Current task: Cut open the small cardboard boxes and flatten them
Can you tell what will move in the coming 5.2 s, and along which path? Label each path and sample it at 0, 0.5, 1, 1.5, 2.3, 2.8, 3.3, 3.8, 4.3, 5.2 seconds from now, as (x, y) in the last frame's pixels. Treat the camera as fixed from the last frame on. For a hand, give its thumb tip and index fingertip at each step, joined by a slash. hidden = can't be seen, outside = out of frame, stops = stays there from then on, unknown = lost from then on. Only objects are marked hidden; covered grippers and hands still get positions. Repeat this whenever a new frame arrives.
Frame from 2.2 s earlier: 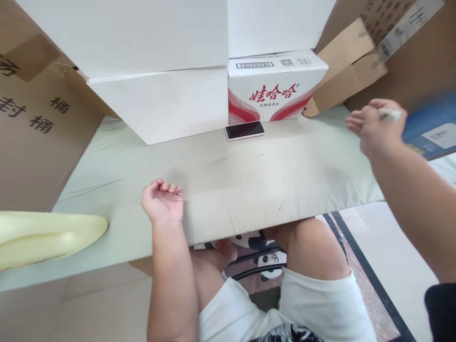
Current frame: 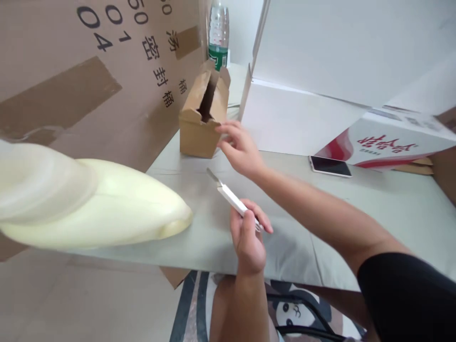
white utility knife: (234, 199) (313, 230) (351, 201) (330, 186) (359, 192) (354, 182) (349, 171) (344, 160) (381, 190) outside
small brown cardboard box: (204, 114) (340, 223) (375, 248) (364, 234) (389, 262) (411, 250) (414, 236) (414, 235) (398, 250) (389, 243)
left hand: (249, 210)/(252, 212) (339, 244)/(327, 262) (353, 219)/(348, 227) (329, 206)/(324, 214) (352, 214)/(350, 220) unknown
right hand: (218, 143)/(208, 133) (436, 271)/(433, 286) (418, 290)/(413, 276) (410, 284)/(393, 258) outside (455, 322)/outside (428, 288)/outside (434, 276)/outside (434, 304)/(451, 280) (437, 215)/(447, 197)

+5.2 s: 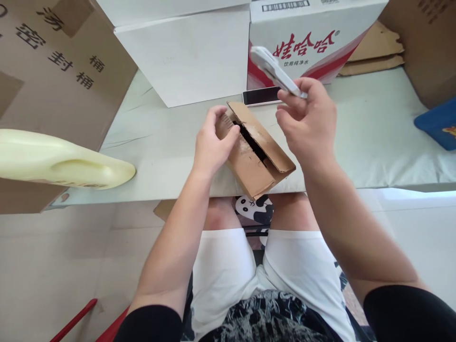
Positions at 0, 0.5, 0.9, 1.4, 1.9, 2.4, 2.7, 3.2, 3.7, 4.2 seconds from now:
white utility knife: (276, 72) (272, 164) (275, 163) (279, 161) (297, 178) (323, 198) (313, 186) (317, 179) (345, 160) (334, 140)
small brown cardboard box: (256, 150) (252, 149) (252, 150) (253, 150) (241, 158) (250, 158) (263, 151) (275, 151) (272, 150) (274, 153)
left hand: (240, 128)/(231, 112) (245, 133)/(245, 127) (244, 136)/(240, 124) (244, 134)/(242, 125) (225, 140)/(222, 130) (213, 158)/(234, 153) (252, 171)/(252, 161) (279, 98)/(282, 101) (274, 103)/(270, 109) (279, 106)/(270, 113)
right hand: (276, 111)/(278, 90) (262, 156)/(267, 146) (267, 155)/(270, 145) (267, 152)/(272, 142) (287, 161)/(285, 166) (292, 182)/(296, 177) (285, 171)/(296, 165) (289, 170)/(300, 165) (312, 132)/(306, 128) (285, 128)/(284, 139)

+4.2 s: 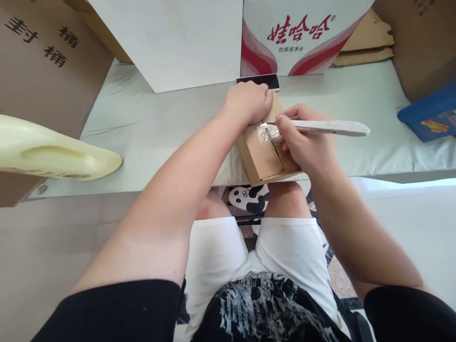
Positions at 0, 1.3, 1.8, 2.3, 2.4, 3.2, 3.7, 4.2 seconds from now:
white utility knife: (324, 127) (316, 125) (315, 126) (308, 125) (315, 123) (317, 121) stops
left hand: (272, 93)/(264, 102) (262, 94)/(259, 101) (262, 96)/(260, 103) (263, 96)/(259, 103) (263, 96)/(259, 103) (263, 96)/(258, 104) (263, 96)/(258, 104) (263, 92)/(258, 104)
right hand: (278, 115)/(277, 127) (278, 116)/(275, 126) (279, 118)/(278, 130) (274, 120)/(274, 131) (277, 120)/(278, 133) (279, 123)/(281, 136) (285, 125)/(287, 137) (284, 127)/(286, 139)

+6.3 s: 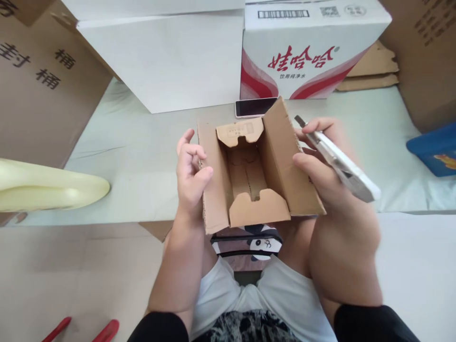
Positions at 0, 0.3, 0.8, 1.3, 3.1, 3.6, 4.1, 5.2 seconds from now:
white utility knife: (340, 161) (341, 158) (296, 154) (329, 168) (321, 160) (311, 167) (293, 165) (315, 160)
small brown cardboard box: (253, 171) (255, 165) (233, 144) (248, 144) (245, 160) (240, 153) (231, 153) (236, 137)
right hand: (293, 159)/(301, 136) (298, 148)/(304, 136) (278, 147)/(283, 145) (310, 156)/(301, 149) (297, 146)/(304, 146) (292, 150)/(303, 149) (271, 161)/(287, 153) (293, 147)/(307, 146)

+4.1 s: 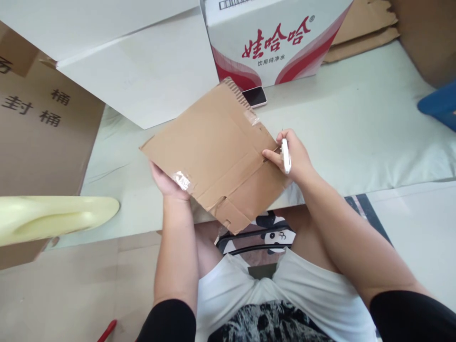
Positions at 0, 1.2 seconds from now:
white utility knife: (286, 155) (306, 145)
small brown cardboard box: (217, 155) (220, 138)
left hand: (152, 148)/(180, 142) (179, 149)/(190, 145)
right hand: (261, 155)/(277, 144) (280, 137)/(297, 133)

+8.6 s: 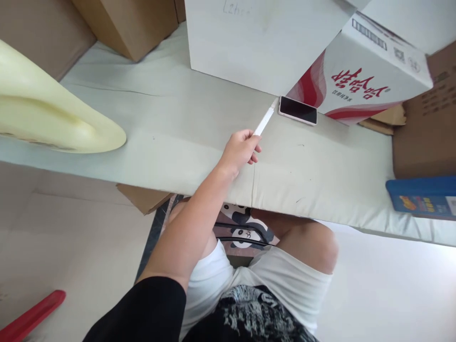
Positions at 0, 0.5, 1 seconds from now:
white utility knife: (263, 123) (272, 139) (279, 124)
left hand: (257, 139)/(260, 143) (261, 153)/(265, 158) (272, 142)/(274, 146)

